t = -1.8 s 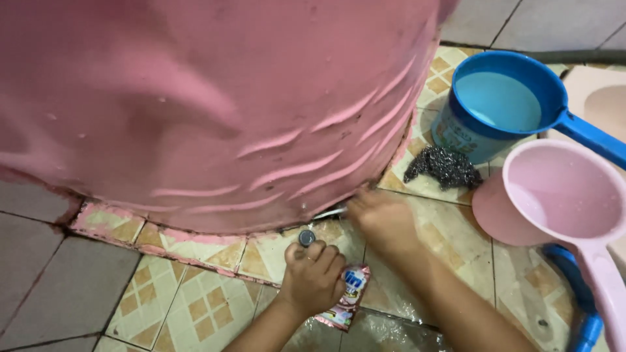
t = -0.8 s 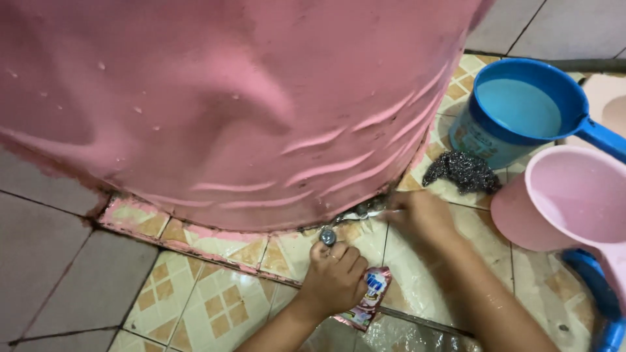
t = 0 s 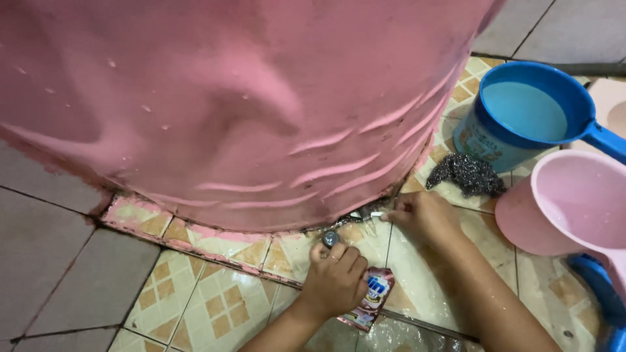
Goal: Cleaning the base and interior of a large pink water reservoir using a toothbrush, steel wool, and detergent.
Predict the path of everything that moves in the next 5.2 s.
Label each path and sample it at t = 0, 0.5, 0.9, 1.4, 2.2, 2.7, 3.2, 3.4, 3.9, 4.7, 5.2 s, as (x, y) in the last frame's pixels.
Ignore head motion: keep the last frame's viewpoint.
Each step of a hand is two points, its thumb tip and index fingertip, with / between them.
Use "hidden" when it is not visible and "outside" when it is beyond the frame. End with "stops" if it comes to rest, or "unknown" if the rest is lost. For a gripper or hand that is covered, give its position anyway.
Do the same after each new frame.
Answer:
white toothbrush: (393, 214) (397, 220) (414, 208) (396, 217) (395, 218) (420, 221) (416, 230) (476, 287) stops
steel wool scrubber: (467, 174) (467, 174) (467, 174) (467, 174) (467, 174) (467, 174) (467, 174) (455, 173) (425, 212) (430, 196) (419, 199)
left hand: (365, 276)/(362, 266) (356, 257)/(353, 227) (355, 257)/(348, 224) (357, 261)/(352, 237) (355, 263)/(350, 238) (356, 263)/(351, 240) (359, 264)/(359, 236) (359, 268)/(360, 245) (359, 275)/(362, 253) (358, 276)/(360, 254) (357, 279)/(359, 256)
right hand: (379, 222)/(396, 222) (392, 223)/(410, 227) (392, 217)/(402, 214) (374, 225)/(389, 218) (379, 226)/(391, 224) (387, 227)/(397, 224) (392, 229)/(402, 225) (456, 201)/(443, 174) (382, 222)/(380, 206) (404, 228)/(385, 204) (398, 236)/(376, 216)

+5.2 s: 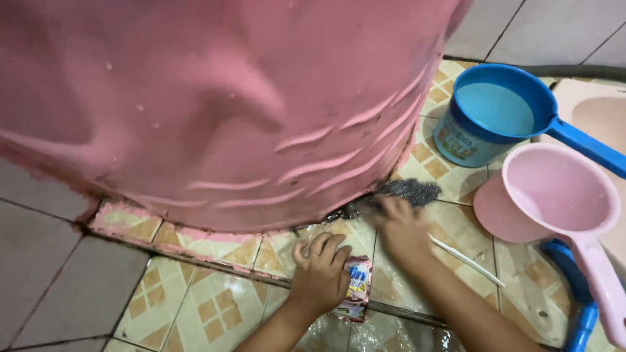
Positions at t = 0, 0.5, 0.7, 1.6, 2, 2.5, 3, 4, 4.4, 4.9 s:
steel wool scrubber: (404, 193) (401, 202) (395, 203) (390, 203) (386, 208) (380, 209) (390, 197) (408, 181) (393, 192) (399, 184)
left hand: (347, 270)/(348, 248) (348, 278)/(352, 260) (346, 279)/(349, 261) (340, 276)/(344, 263) (335, 270)/(339, 259) (335, 269)/(343, 262) (333, 267)/(337, 260) (335, 269)/(339, 260) stops
right hand: (385, 229)/(364, 211) (372, 234)/(357, 222) (369, 246)/(352, 222) (341, 247)/(338, 213) (339, 250)/(340, 214) (336, 255)/(330, 219) (355, 241)/(358, 214) (389, 219)/(378, 205) (367, 231)/(356, 222) (366, 211)/(365, 206)

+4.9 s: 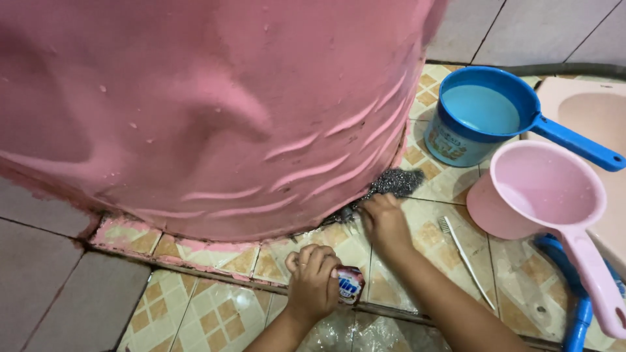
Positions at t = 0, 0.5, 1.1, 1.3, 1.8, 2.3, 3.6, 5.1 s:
steel wool scrubber: (393, 184) (377, 202) (371, 211) (371, 210) (373, 203) (399, 179) (426, 176) (426, 176)
left hand: (337, 271)/(339, 261) (335, 269)/(338, 256) (337, 276)/(339, 263) (334, 274)/(335, 259) (332, 274)/(335, 260) (326, 266)/(330, 252) (336, 262)/(338, 239) (345, 256)/(343, 227)
right hand: (362, 213)/(361, 208) (348, 244)/(349, 220) (335, 275)/(330, 221) (329, 255)/(329, 218) (334, 265)/(333, 218) (383, 221)/(379, 202) (377, 190)/(359, 189) (374, 195)/(357, 199)

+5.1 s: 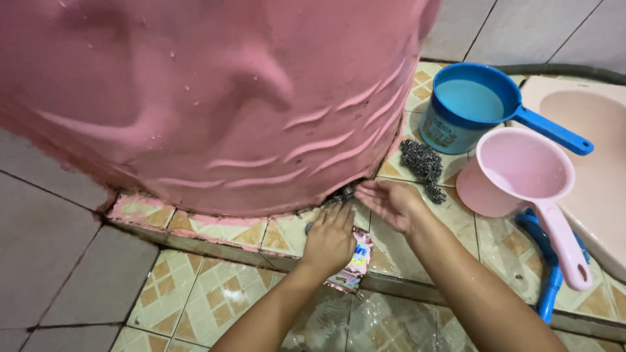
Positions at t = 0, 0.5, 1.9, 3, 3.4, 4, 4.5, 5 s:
white toothbrush: (446, 215) (446, 215) (446, 215) (386, 203) (383, 191) (405, 170) (414, 159) (412, 158)
left hand: (351, 236)/(350, 210) (348, 232)/(343, 211) (345, 226)/(339, 204) (340, 238)/(340, 217) (340, 238)/(341, 219) stops
right hand: (378, 182)/(362, 186) (364, 197)/(351, 198) (373, 195)/(360, 196) (376, 214)/(370, 205) (368, 208)/(367, 206) (395, 187)/(402, 186) (400, 182)/(407, 179) (398, 181)/(401, 182)

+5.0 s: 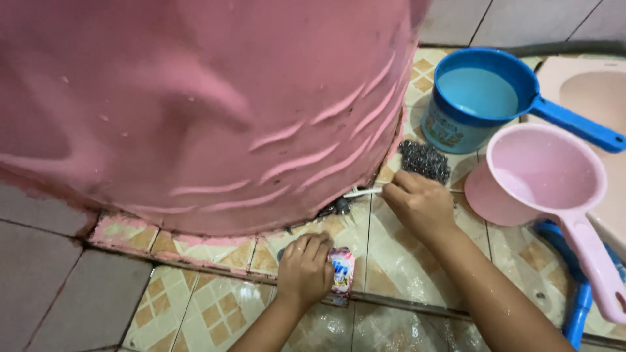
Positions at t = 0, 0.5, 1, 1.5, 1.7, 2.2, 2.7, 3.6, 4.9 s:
white toothbrush: (383, 190) (349, 201) (354, 200) (354, 199) (340, 208) (356, 199) (360, 216) (361, 216) (333, 248)
pink detergent sachet: (340, 275) (341, 274) (341, 278) (340, 276) (341, 277) (341, 275) (339, 276) (341, 272) (320, 277)
left hand: (328, 261)/(329, 241) (329, 262)/(330, 242) (329, 263)/(329, 243) (328, 263)/(328, 242) (329, 264)/(328, 242) (329, 263)/(328, 242) (327, 265)/(327, 244) (331, 272)/(326, 262) (303, 262)/(306, 262)
right hand: (387, 193)/(391, 195) (354, 208)/(348, 202) (355, 209)/(351, 205) (356, 203)/(359, 192) (345, 215)/(355, 205) (362, 200)/(361, 188) (354, 222)/(359, 216) (358, 224)/(360, 220) (326, 240)/(318, 240)

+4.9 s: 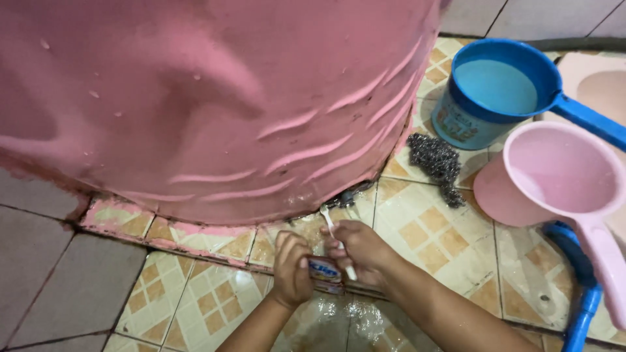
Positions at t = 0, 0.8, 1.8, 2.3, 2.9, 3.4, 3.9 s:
white toothbrush: (337, 242) (314, 231) (318, 230) (305, 239) (300, 243) (358, 229) (363, 198)
pink detergent sachet: (325, 272) (263, 261) (272, 264) (272, 262) (273, 265) (273, 268) (318, 278)
left hand: (308, 256)/(310, 256) (245, 249)/(246, 243) (255, 245)/(256, 239) (258, 244)/(258, 238) (259, 245)/(260, 239) (259, 246)/(257, 239) (318, 247)/(325, 222)
right hand: (331, 233)/(323, 233) (310, 232)/(315, 217) (317, 225)/(307, 220) (302, 224)/(302, 234) (302, 228)/(292, 234) (347, 235)/(348, 227) (368, 202)/(368, 197)

